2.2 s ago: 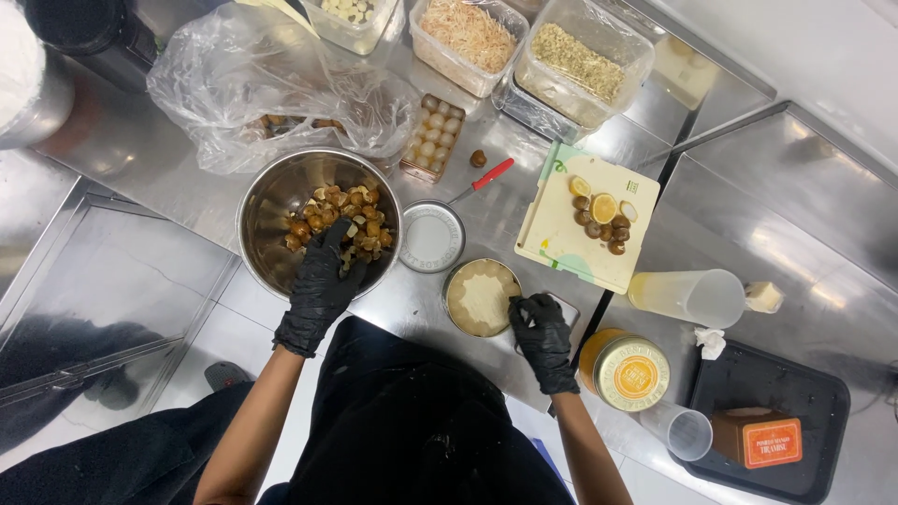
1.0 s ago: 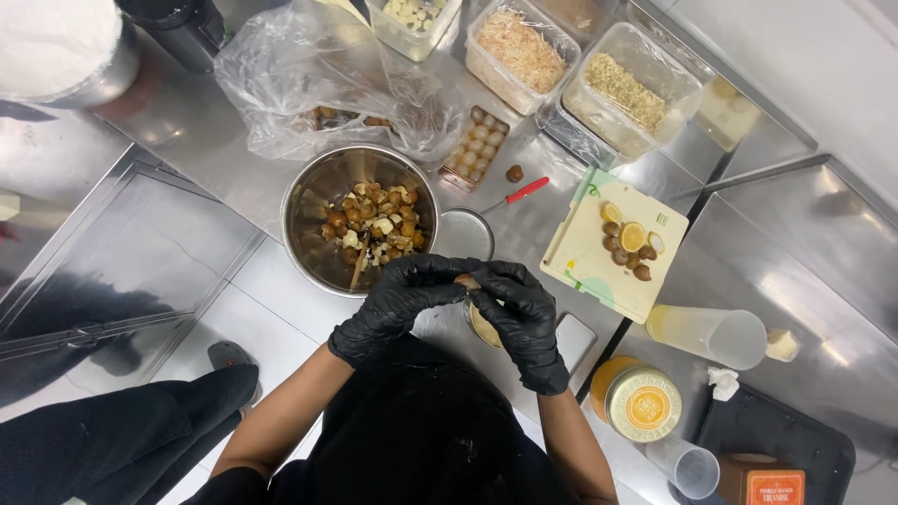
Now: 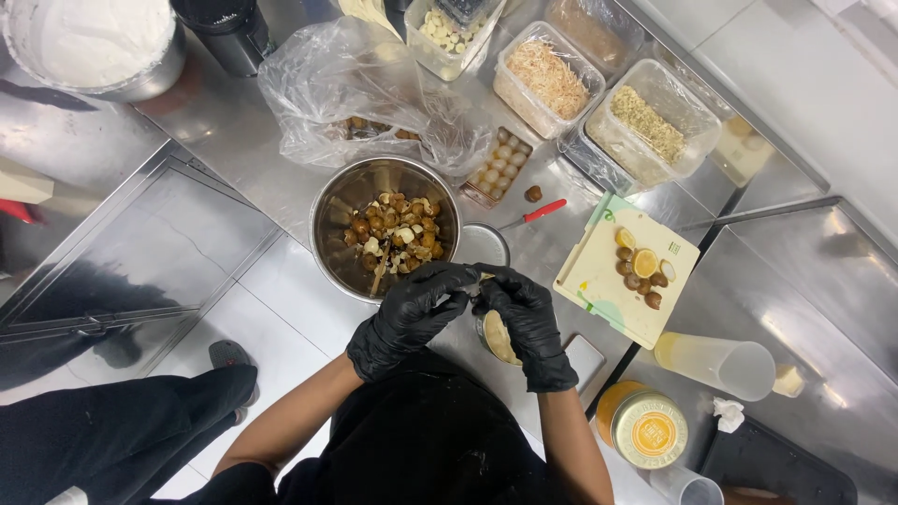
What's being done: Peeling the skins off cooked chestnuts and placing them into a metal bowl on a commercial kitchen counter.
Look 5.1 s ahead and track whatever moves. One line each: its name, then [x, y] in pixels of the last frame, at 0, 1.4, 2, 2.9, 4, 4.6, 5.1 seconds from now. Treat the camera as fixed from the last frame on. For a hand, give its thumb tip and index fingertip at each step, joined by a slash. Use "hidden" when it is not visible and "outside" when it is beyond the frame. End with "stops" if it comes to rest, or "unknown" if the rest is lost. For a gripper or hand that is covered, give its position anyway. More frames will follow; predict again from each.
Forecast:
small round brown-skinned fruit: [474, 286] [419, 261] [473, 285] hidden hidden hidden hidden
small round brown-skinned fruit: [631, 282] [631, 282] [631, 282] [631, 282] [610, 277] [487, 305] [461, 296]
left hand: [463, 299]/[470, 276] [416, 262]/[423, 239] [463, 296]/[467, 265] [504, 330]/[517, 289] [499, 329]/[505, 290] [484, 324]/[499, 289] [456, 305]/[465, 275]
right hand: [487, 288]/[482, 275] [459, 259]/[468, 232] [501, 283]/[494, 273] [538, 349]/[545, 332] [599, 283]/[616, 272] [496, 319]/[504, 305] [478, 308]/[480, 293]

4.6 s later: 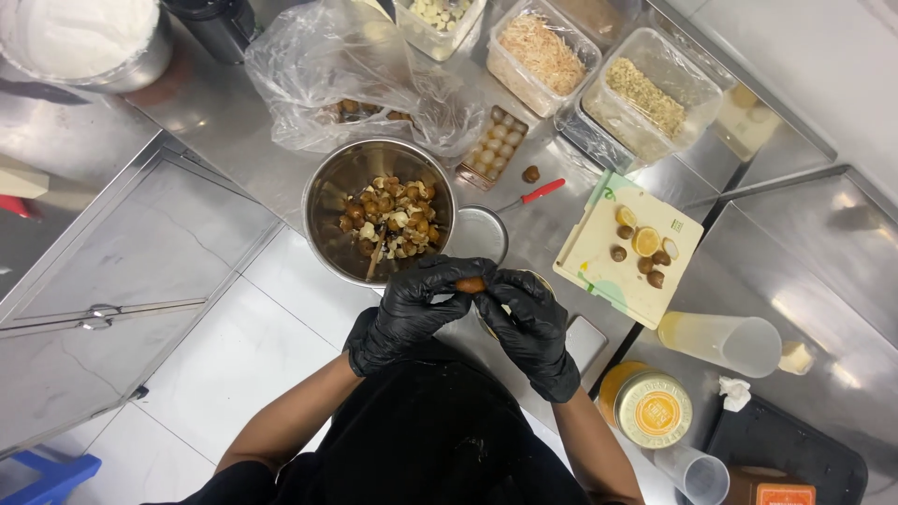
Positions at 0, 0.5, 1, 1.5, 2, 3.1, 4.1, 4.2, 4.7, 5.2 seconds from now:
small round brown-skinned fruit: [470, 285] [445, 277] [428, 267] [418, 247] [412, 254] hidden hidden hidden hidden hidden
left hand: [468, 304]/[481, 267] [441, 286]/[449, 256] [419, 263]/[447, 252] [417, 249]/[426, 237] [404, 257]/[413, 238] [418, 289]/[404, 224] [484, 303]/[483, 251] [486, 304]/[486, 251] [484, 307]/[487, 257] [478, 310]/[479, 260]
right hand: [481, 299]/[488, 285] [463, 289]/[465, 274] [469, 257]/[468, 237] [431, 266]/[427, 238] [429, 255]/[424, 236] [435, 233]/[431, 198] [532, 349]/[532, 328] [528, 348]/[528, 329] [527, 340]/[525, 326] [610, 244]/[622, 242]

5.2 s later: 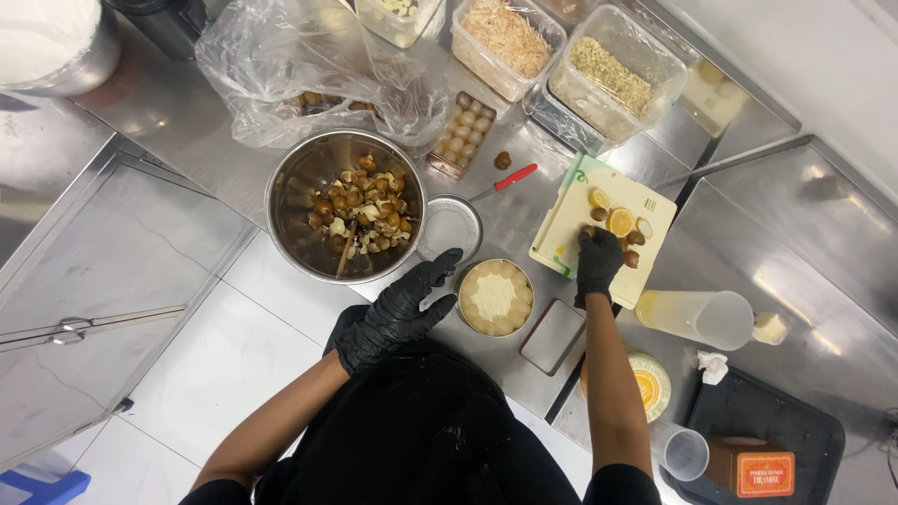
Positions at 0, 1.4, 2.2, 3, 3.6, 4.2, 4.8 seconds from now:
small round brown-skinned fruit: [588, 231] [400, 259] [374, 251] [367, 241] [391, 243] [400, 245] hidden
left hand: [453, 305]/[451, 254] [403, 271]/[402, 242] [374, 254]/[386, 236] [368, 244]/[375, 220] [395, 251]/[390, 224] [396, 249]/[393, 233] [446, 275]/[450, 235]
right hand: [584, 231]/[595, 228] [435, 237]/[427, 233] [415, 232]/[420, 204] [404, 241]/[402, 235] [420, 244]/[409, 226] [420, 260]/[413, 232] [497, 299]/[503, 280]

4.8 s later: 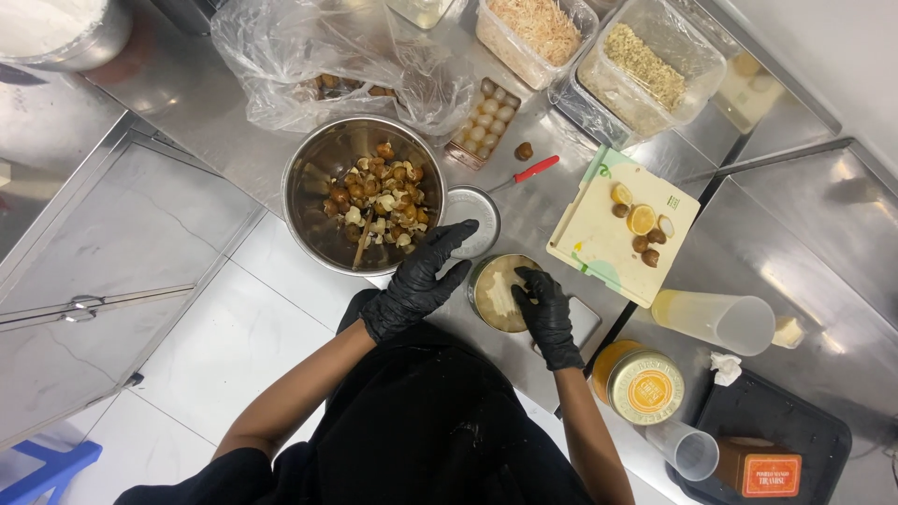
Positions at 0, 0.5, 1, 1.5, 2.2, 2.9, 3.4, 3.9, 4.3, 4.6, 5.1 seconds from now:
small round brown-skinned fruit: [620, 210] [620, 210] [612, 219] [449, 257] [418, 270] [386, 232] [387, 235] [391, 258] [383, 257] [359, 244] [438, 254]
left hand: [466, 266]/[473, 226] [449, 272]/[453, 226] [448, 277]/[447, 231] [449, 276]/[456, 234] [418, 283]/[420, 251] [395, 242]/[387, 211] [380, 234]/[396, 221] [392, 261]/[394, 242] [382, 259]/[387, 242] [368, 249]/[358, 231] [435, 263]/[444, 236]
right hand: [514, 289]/[520, 270] [577, 239]/[588, 231] [594, 216]/[611, 207] [469, 268]/[467, 244] [442, 271]/[439, 251] [416, 223]/[407, 197] [414, 252]/[411, 227] [414, 259]/[407, 239] [406, 245]/[405, 233] [424, 223]/[422, 213] [454, 255]/[450, 235]

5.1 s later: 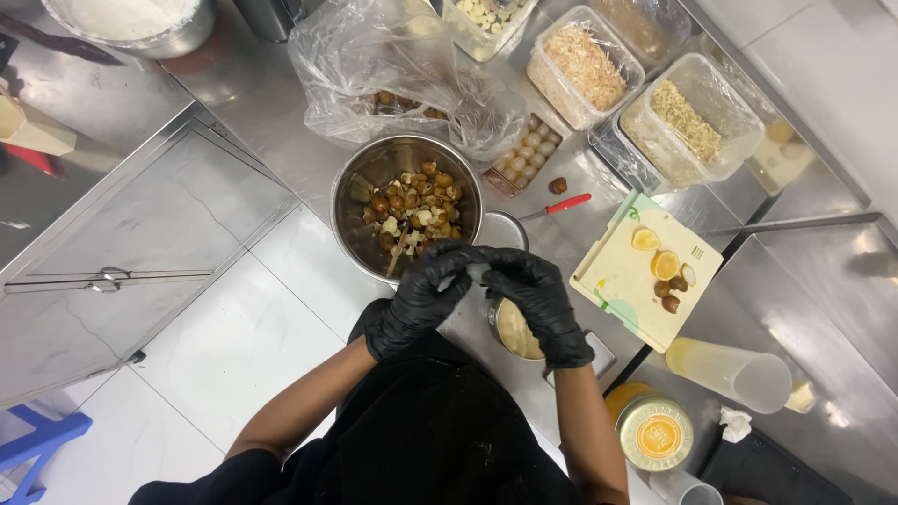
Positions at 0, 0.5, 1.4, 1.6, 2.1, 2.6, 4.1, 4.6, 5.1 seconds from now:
small round brown-skinned fruit: [661, 289] [661, 289] [664, 290] [648, 278] [509, 289] [479, 289] [506, 290] hidden hidden
left hand: [469, 281]/[483, 256] [497, 300]/[504, 245] [474, 294]/[475, 247] [480, 299]/[483, 252] [496, 300]/[508, 274] [469, 305]/[474, 280] [490, 301]/[502, 266] [500, 307]/[515, 270] [487, 302]/[500, 267]
right hand: [488, 276]/[485, 256] [522, 320]/[532, 302] [658, 291]/[669, 281] [642, 286]/[660, 276] [510, 300]/[512, 279] [485, 287]/[489, 280] [513, 295]/[506, 276] [519, 332]/[524, 311] [597, 302]/[604, 294]

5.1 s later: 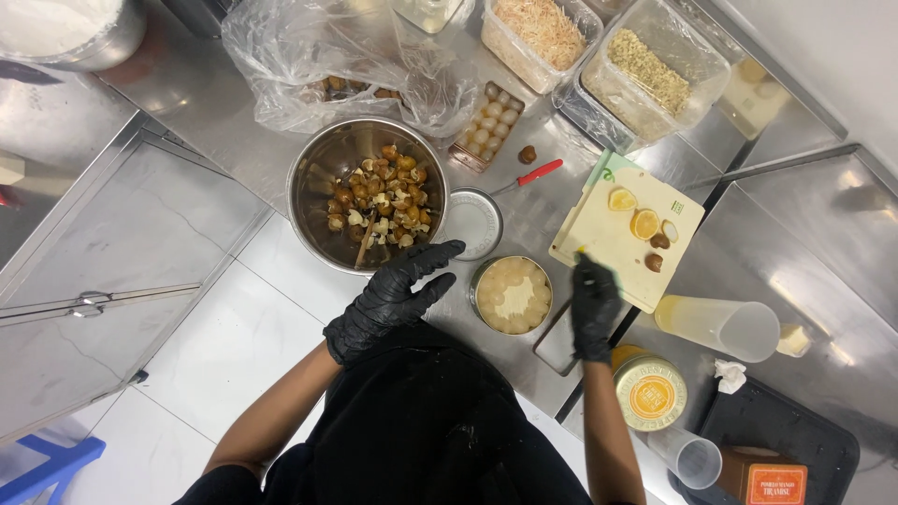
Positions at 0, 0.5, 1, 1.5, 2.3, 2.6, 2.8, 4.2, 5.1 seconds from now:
small round brown-skinned fruit: [652, 261] [606, 244] [414, 268] [404, 258] [408, 239] [394, 272] [386, 291] hidden hidden
left hand: [449, 284]/[458, 246] [450, 288]/[459, 251] [443, 269]/[454, 242] [425, 260]/[441, 239] [419, 275]/[438, 245] [410, 289]/[448, 271] [414, 288]/[433, 266] [458, 285]/[475, 245] [461, 287]/[474, 244]
right hand: [575, 270]/[582, 262] [595, 252]/[621, 236] [465, 275]/[470, 238] [459, 256]/[463, 236] [456, 250]/[451, 234] [443, 264]/[437, 245] [439, 263]/[435, 249] [527, 305]/[533, 285] [660, 245]/[669, 227]

